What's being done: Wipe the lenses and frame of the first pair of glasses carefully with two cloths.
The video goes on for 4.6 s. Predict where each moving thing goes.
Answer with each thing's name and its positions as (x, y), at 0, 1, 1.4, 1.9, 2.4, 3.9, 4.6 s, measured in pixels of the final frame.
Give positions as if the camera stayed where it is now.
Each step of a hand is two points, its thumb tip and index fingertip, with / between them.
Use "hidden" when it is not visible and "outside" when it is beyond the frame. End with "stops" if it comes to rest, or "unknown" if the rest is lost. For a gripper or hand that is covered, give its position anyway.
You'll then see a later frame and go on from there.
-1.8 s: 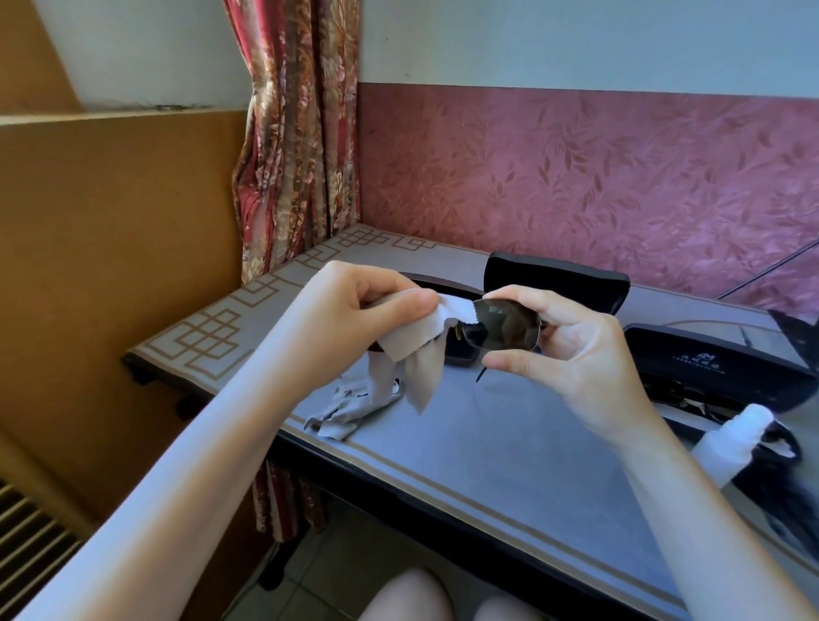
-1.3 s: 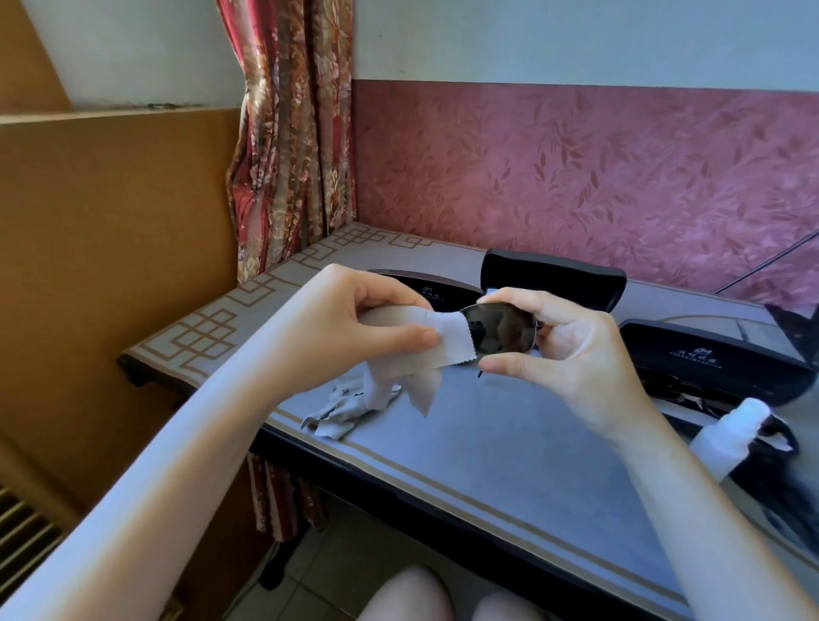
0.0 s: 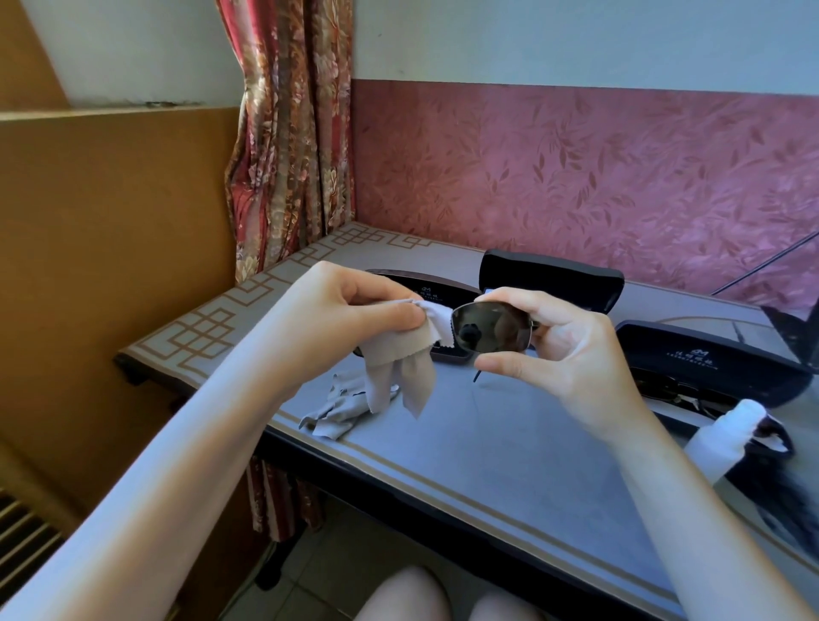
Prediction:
pale lavender cleaning cloth: (402, 348) (411, 364) (395, 354) (402, 366) (405, 372) (406, 366) (389, 356)
left hand: (423, 308)/(440, 316) (440, 354)/(434, 339) (399, 339)/(422, 325) (403, 376)/(417, 343) (445, 365)/(423, 347) (443, 349)/(428, 346) (401, 365)/(404, 348)

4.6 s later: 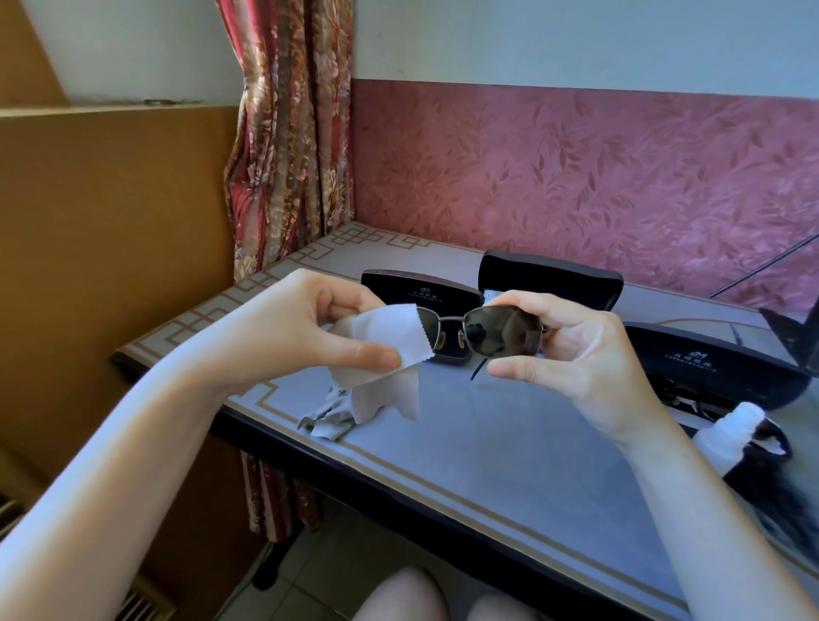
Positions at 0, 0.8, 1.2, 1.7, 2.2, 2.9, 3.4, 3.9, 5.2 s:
metal-framed sunglasses: (452, 325) (450, 327) (459, 331) (449, 323) (457, 318) (458, 318) (462, 313) (458, 318) (474, 296)
pale lavender cleaning cloth: (388, 357) (404, 352) (409, 353) (405, 349) (370, 343) (379, 350) (366, 338) (359, 331) (386, 412)
left hand: (400, 367)/(404, 349) (439, 306)/(442, 328) (443, 327)/(442, 328) (420, 300)/(431, 324) (379, 330)/(400, 309) (406, 357)/(402, 337) (395, 316)/(402, 324) (380, 308)/(380, 328) (391, 383)/(404, 371)
right hand: (485, 373)/(483, 311) (484, 373)/(477, 314) (482, 372)/(478, 312) (487, 368)/(484, 306) (493, 359)/(491, 300) (489, 372)/(491, 298) (497, 359)/(493, 297) (495, 365)/(490, 301) (506, 340)/(508, 283)

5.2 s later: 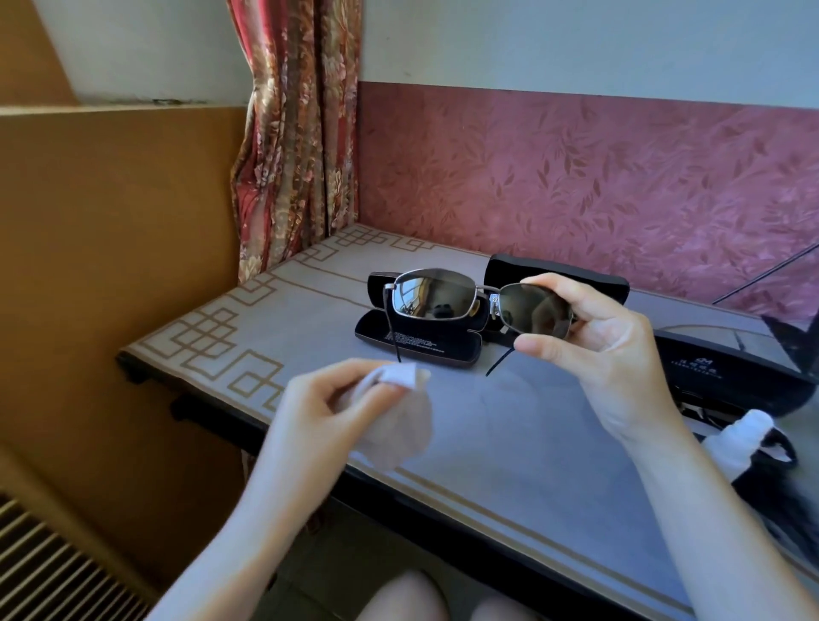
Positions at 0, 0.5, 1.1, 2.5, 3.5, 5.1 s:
metal-framed sunglasses: (485, 300) (481, 304) (481, 306) (486, 306) (478, 310) (465, 320)
pale lavender cleaning cloth: (398, 415) (445, 443) (445, 443) (445, 443) (420, 414) (399, 365)
left hand: (402, 386)/(414, 374) (432, 400)/(428, 369) (368, 296)/(398, 278) (378, 287)/(398, 285) (400, 398)/(414, 397) (404, 290)/(366, 321)
right hand: (517, 345)/(519, 288) (516, 349)/(518, 290) (512, 353)/(514, 292) (514, 354)/(517, 284) (508, 354)/(512, 289) (496, 368)/(495, 304)

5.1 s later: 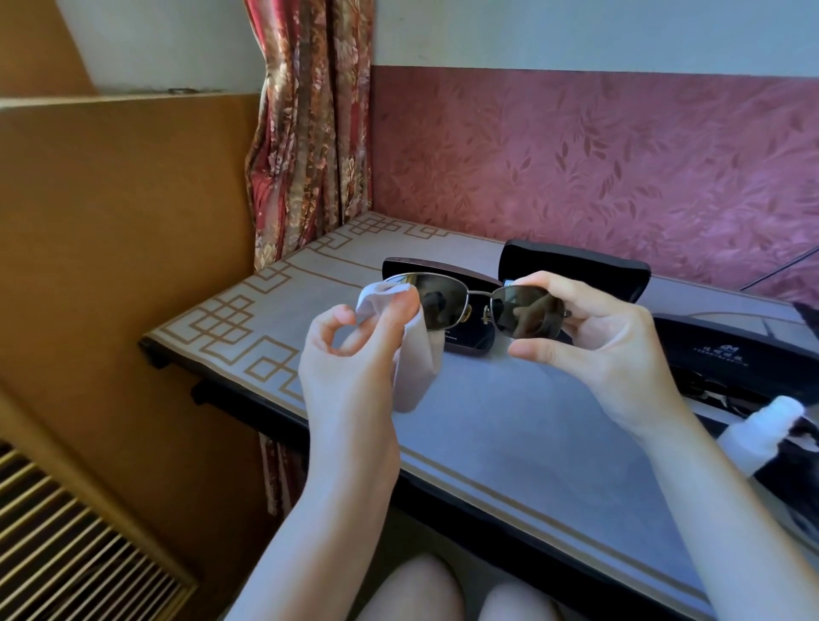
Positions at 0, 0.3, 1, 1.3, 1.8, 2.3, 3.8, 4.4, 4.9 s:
metal-framed sunglasses: (479, 303) (477, 305) (476, 308) (475, 308) (476, 307) (479, 306) (483, 302) (480, 305) (498, 293)
pale lavender cleaning cloth: (412, 348) (417, 345) (422, 355) (420, 355) (424, 348) (426, 351) (420, 355) (408, 359) (378, 365)
left hand: (416, 273)/(379, 305) (428, 295)/(390, 305) (420, 312)/(433, 304) (425, 303)/(431, 305) (428, 320)/(429, 298) (414, 307)/(427, 301) (406, 303)/(421, 296) (384, 295)/(415, 329) (358, 317)/(386, 321)
right hand: (511, 352)/(509, 286) (507, 357)/(510, 287) (511, 355)/(510, 290) (502, 363)/(507, 291) (506, 358)/(509, 289) (505, 358)/(512, 289) (512, 353)/(512, 289) (512, 353)/(514, 290) (523, 344)/(527, 278)

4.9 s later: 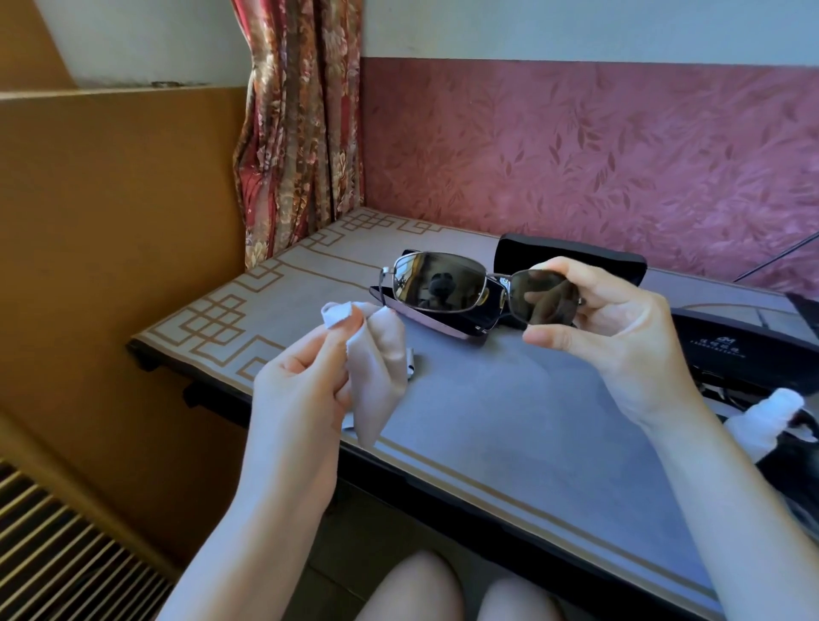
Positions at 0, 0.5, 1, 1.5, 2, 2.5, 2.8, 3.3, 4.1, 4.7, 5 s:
metal-framed sunglasses: (495, 288) (475, 305) (480, 308) (485, 312) (477, 313) (473, 316) (489, 288) (491, 287) (492, 288) (478, 295) (461, 288)
pale lavender cleaning cloth: (374, 365) (388, 211) (427, 284) (438, 310) (428, 310) (435, 306) (383, 241) (471, 429) (465, 422) stops
left hand: (353, 315)/(381, 319) (395, 193)/(408, 197) (481, 291)/(470, 297) (461, 326)/(464, 266) (476, 286)/(461, 297) (468, 292)/(464, 300) (397, 245)/(402, 235) (512, 387)/(500, 383) (391, 267)/(418, 255) (375, 282)/(407, 266) (360, 278)/(389, 266)
right hand: (521, 340)/(525, 273) (507, 357)/(510, 285) (507, 357)/(510, 286) (503, 359)/(506, 290) (502, 358)/(504, 292) (504, 355)/(503, 290) (520, 335)/(522, 273) (520, 332)/(523, 271) (522, 337)/(528, 271) (511, 337)/(508, 265) (518, 317)/(507, 269)

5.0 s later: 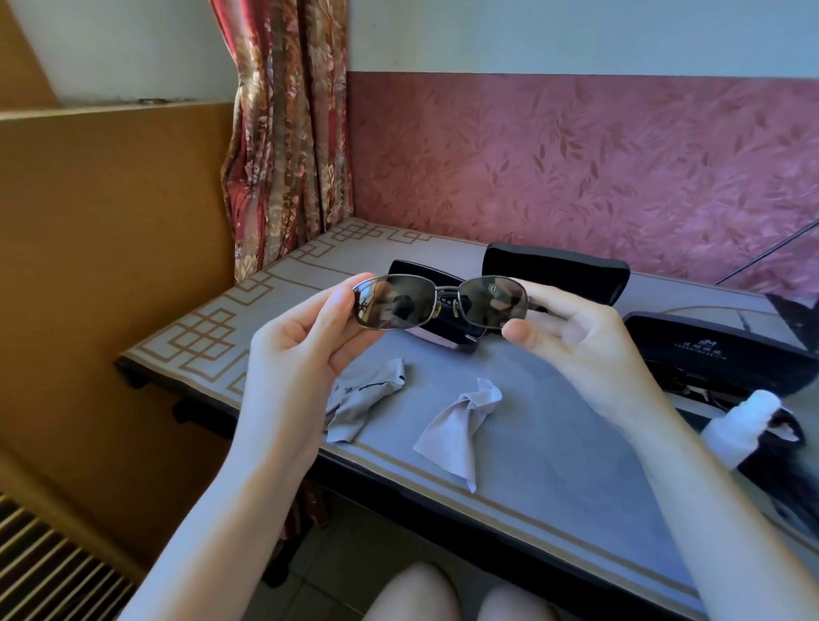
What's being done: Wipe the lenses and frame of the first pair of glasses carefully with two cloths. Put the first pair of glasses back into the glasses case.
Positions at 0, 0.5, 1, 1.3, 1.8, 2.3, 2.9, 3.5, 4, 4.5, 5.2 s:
metal-framed sunglasses: (447, 300) (447, 302) (455, 295) (447, 302) (433, 304) (428, 293) (419, 307) (415, 314) stops
dark glasses case with mauve shell: (435, 321) (435, 321) (435, 321) (435, 321) (435, 321) (435, 321) (412, 308) (421, 308) (423, 310) (421, 313) (420, 306)
left hand: (347, 293)/(376, 279) (347, 301)/(379, 282) (361, 308)/(391, 297) (354, 310)/(385, 301) (358, 278)/(387, 277) (369, 266)/(391, 269) (371, 317)/(366, 292) (373, 331)/(361, 309) (372, 334)/(357, 320) (375, 344)/(358, 302) (367, 330)/(354, 299)
right hand: (504, 328)/(492, 280) (525, 321)/(509, 277) (537, 313)/(515, 263) (525, 324)/(506, 270) (458, 293)/(443, 283) (429, 295)/(423, 295) (432, 302)/(417, 309) (441, 307)/(448, 303) (464, 333)/(472, 350) (464, 335)/(478, 329) (477, 332)/(493, 330)

